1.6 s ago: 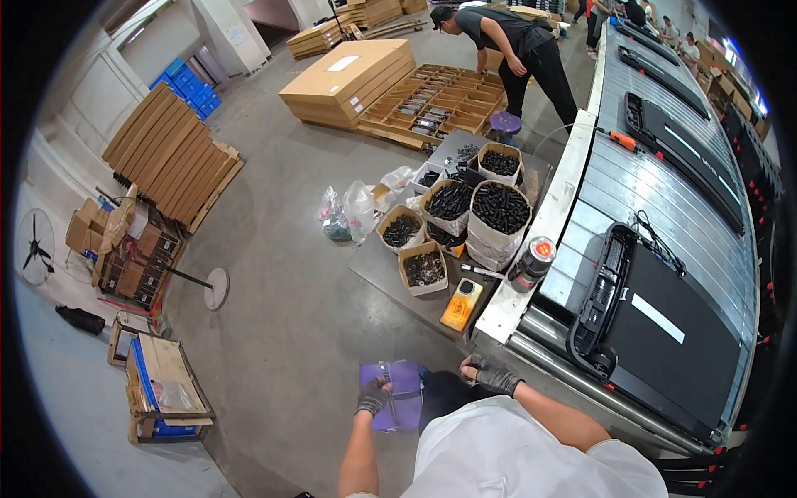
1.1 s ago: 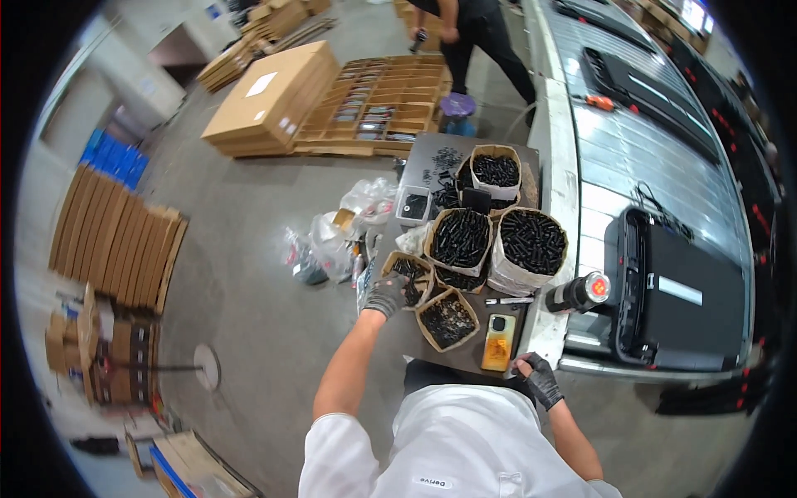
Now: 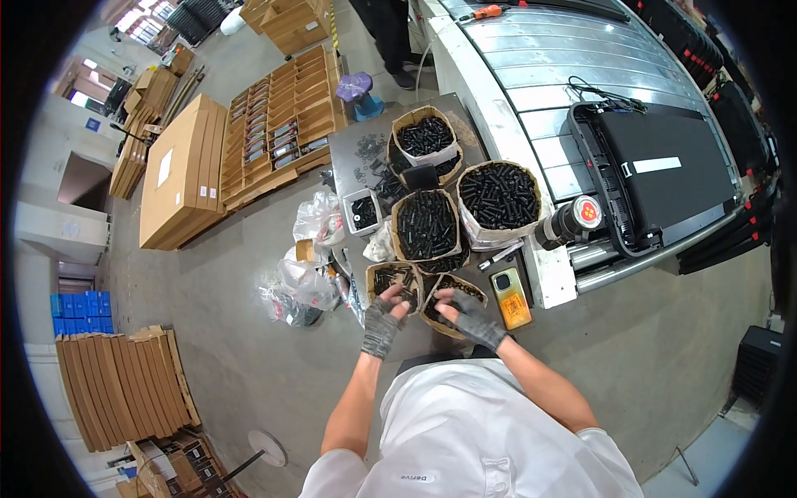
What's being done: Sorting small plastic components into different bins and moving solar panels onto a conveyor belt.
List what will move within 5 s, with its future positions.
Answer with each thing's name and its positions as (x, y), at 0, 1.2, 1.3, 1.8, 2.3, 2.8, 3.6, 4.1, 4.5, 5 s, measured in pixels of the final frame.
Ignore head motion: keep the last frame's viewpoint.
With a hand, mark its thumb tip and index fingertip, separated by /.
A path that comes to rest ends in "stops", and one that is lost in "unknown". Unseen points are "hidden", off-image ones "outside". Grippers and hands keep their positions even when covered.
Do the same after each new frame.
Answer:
black bolt: (398, 299) (415, 322) (417, 323) (427, 332) (387, 318) (389, 319) (421, 306) (406, 314) (412, 315) (420, 308)
handful of small black washers: hidden hidden hidden hidden hidden hidden (448, 317) (459, 297) (460, 302) (453, 313)
left hand: (406, 304)/(403, 290) (420, 326)/(418, 319) (420, 326)/(417, 321) (424, 333)/(427, 325) (385, 323)/(387, 318) (385, 325)/(385, 319) (421, 313)/(421, 306) (406, 319)/(407, 313) (411, 322)/(411, 314) (419, 314)/(418, 306)
right hand: (442, 307)/(440, 297) (423, 332)/(422, 327) (423, 332)/(424, 327) (436, 337)/(438, 330) (460, 313)/(456, 297) (458, 306)/(452, 296) (455, 321)/(450, 306) (464, 312)/(458, 294) (463, 308)/(457, 299) (459, 314)/(454, 304)

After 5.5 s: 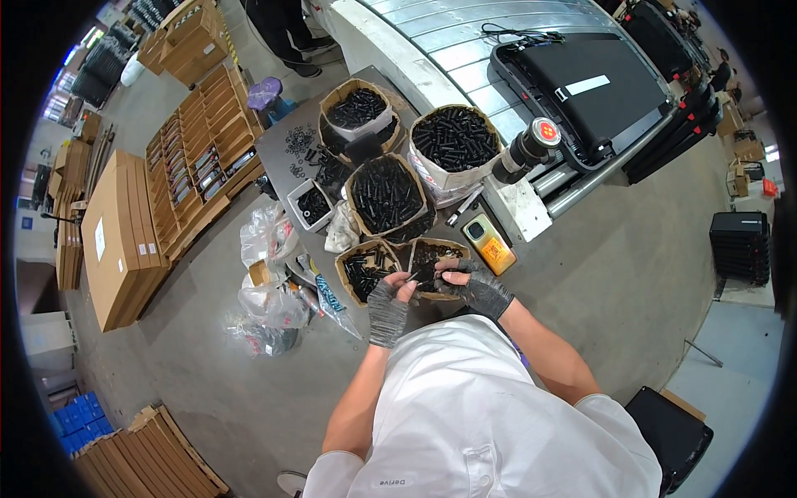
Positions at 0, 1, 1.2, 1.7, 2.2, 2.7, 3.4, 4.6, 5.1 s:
right hand: (448, 276)/(439, 269) (443, 277)/(437, 274) (443, 275)/(437, 274) (442, 273)/(440, 271) (453, 279)/(440, 270) (469, 288)/(446, 267) (458, 282)/(450, 273) (439, 275)/(434, 268) (440, 275)/(435, 264)

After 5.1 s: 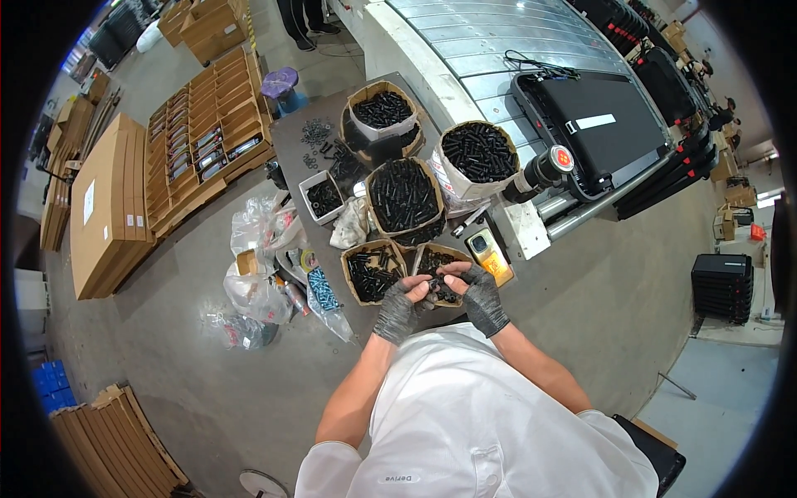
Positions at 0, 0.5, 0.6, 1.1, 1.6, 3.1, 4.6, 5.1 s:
black bolt: (430, 280) (431, 279) (434, 279) (429, 279) (430, 290) (412, 237) hidden hidden
handful of small black washers: (442, 286) (442, 287) (444, 287) (450, 284) hidden hidden (460, 291) (463, 297)
left hand: (425, 286)/(428, 279) (426, 285)/(431, 277) (429, 286)/(433, 276) (433, 287)/(428, 263) (438, 299)/(434, 284) (407, 237)/(405, 232) (359, 270)/(358, 259) (380, 277)/(384, 270)
right hand: (450, 279)/(445, 268) (447, 280)/(444, 276) (449, 278)/(445, 274) (449, 282)/(449, 273) (444, 295)/(441, 287) (423, 242)/(407, 239) (460, 291)/(454, 282) (466, 295)/(460, 288)

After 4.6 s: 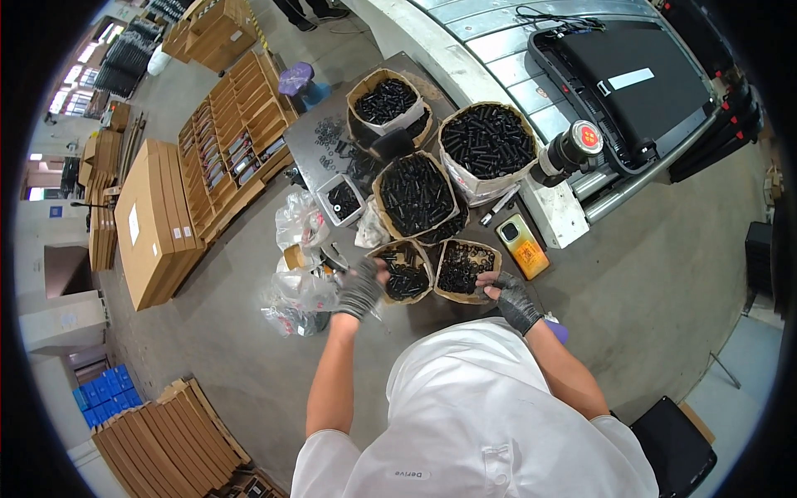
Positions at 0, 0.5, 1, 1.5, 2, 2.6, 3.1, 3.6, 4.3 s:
handful of small black washers: (487, 288) (490, 294) (483, 297) (460, 293) (457, 293) (458, 289) (470, 287) stops
black bolt: hidden hidden hidden (412, 274) (429, 279) (448, 279) (435, 274) (440, 289) (448, 288)
left hand: (382, 272)/(381, 261) (409, 273)/(414, 264) (412, 270)/(409, 262) (411, 278)/(412, 269) (429, 283)/(433, 274) (447, 281)/(448, 276) (438, 281)/(439, 271) (436, 294)/(440, 286) (446, 294)/(449, 285)
right hand: (487, 288)/(480, 278) (493, 292)/(486, 284) (488, 293)/(482, 286) (464, 288)/(457, 285) (455, 290)/(452, 284) (456, 285)/(455, 285) (481, 272)/(466, 272) (491, 285)/(471, 274) (482, 289)/(471, 280)

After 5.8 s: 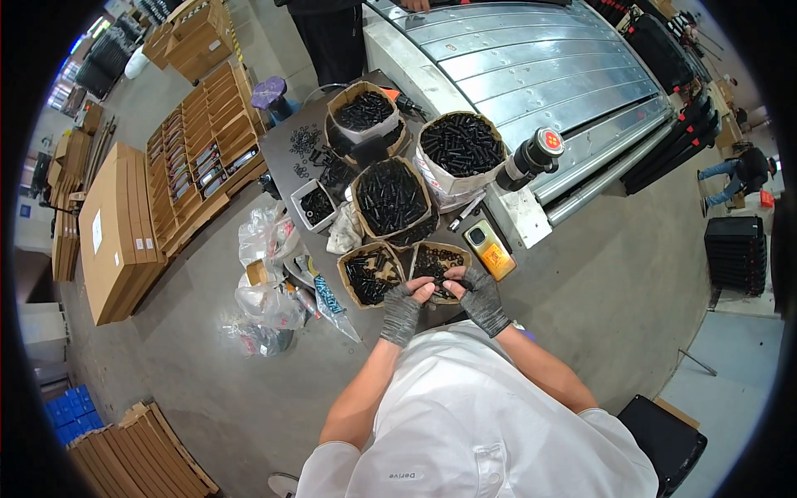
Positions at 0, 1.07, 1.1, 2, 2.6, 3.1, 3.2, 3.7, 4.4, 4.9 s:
black bolt: (433, 283) (439, 285) (439, 285) (411, 278) (396, 298) (401, 291) (402, 290) (412, 277) (417, 272) (421, 268)
left hand: (431, 287)/(433, 280) (433, 285)/(441, 281) (434, 285)/(442, 281) (407, 283)/(413, 276) (387, 303)/(392, 296) (398, 294)/(404, 286) (399, 294)/(405, 287) (409, 281)/(413, 272) (418, 276)/(421, 267) (419, 270)/(422, 261)
right hand: (449, 285)/(449, 276) (449, 293)/(445, 278) (449, 293)/(444, 278) (457, 289)/(455, 278) (441, 284)/(441, 278) (442, 284)/(442, 278) (443, 284)/(443, 278) (436, 294)/(436, 282) (434, 280)/(434, 276) (434, 278)/(434, 271)

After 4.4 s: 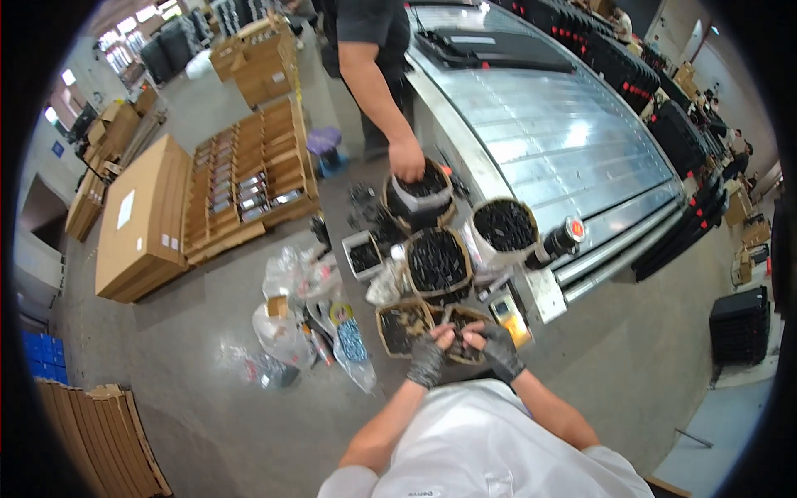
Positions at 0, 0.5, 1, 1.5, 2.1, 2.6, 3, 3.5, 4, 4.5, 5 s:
black bolt: (451, 330) (456, 326) (459, 329) (455, 316) (446, 250) hidden hidden hidden hidden hidden hidden
black bolt: hidden hidden hidden hidden hidden hidden hidden hidden hidden (409, 339) (439, 339)
left hand: (452, 334)/(454, 327) (454, 328)/(456, 321) (460, 338)/(459, 324) (447, 332)/(449, 321) (405, 348)/(406, 342) (397, 341)/(397, 335) (412, 330)/(410, 319) (416, 321)/(411, 314) (416, 326)/(413, 315) (408, 338)/(409, 334) (437, 340)/(438, 338)
right hand: (468, 337)/(468, 334) (467, 336)/(468, 330) (469, 335)/(471, 328) (465, 319)/(464, 311) (450, 256)/(447, 253) (450, 252)/(447, 249) (468, 314)/(468, 307) (484, 353)/(485, 348) (465, 352)/(458, 345) (464, 344)/(459, 343) (480, 332)/(473, 330)

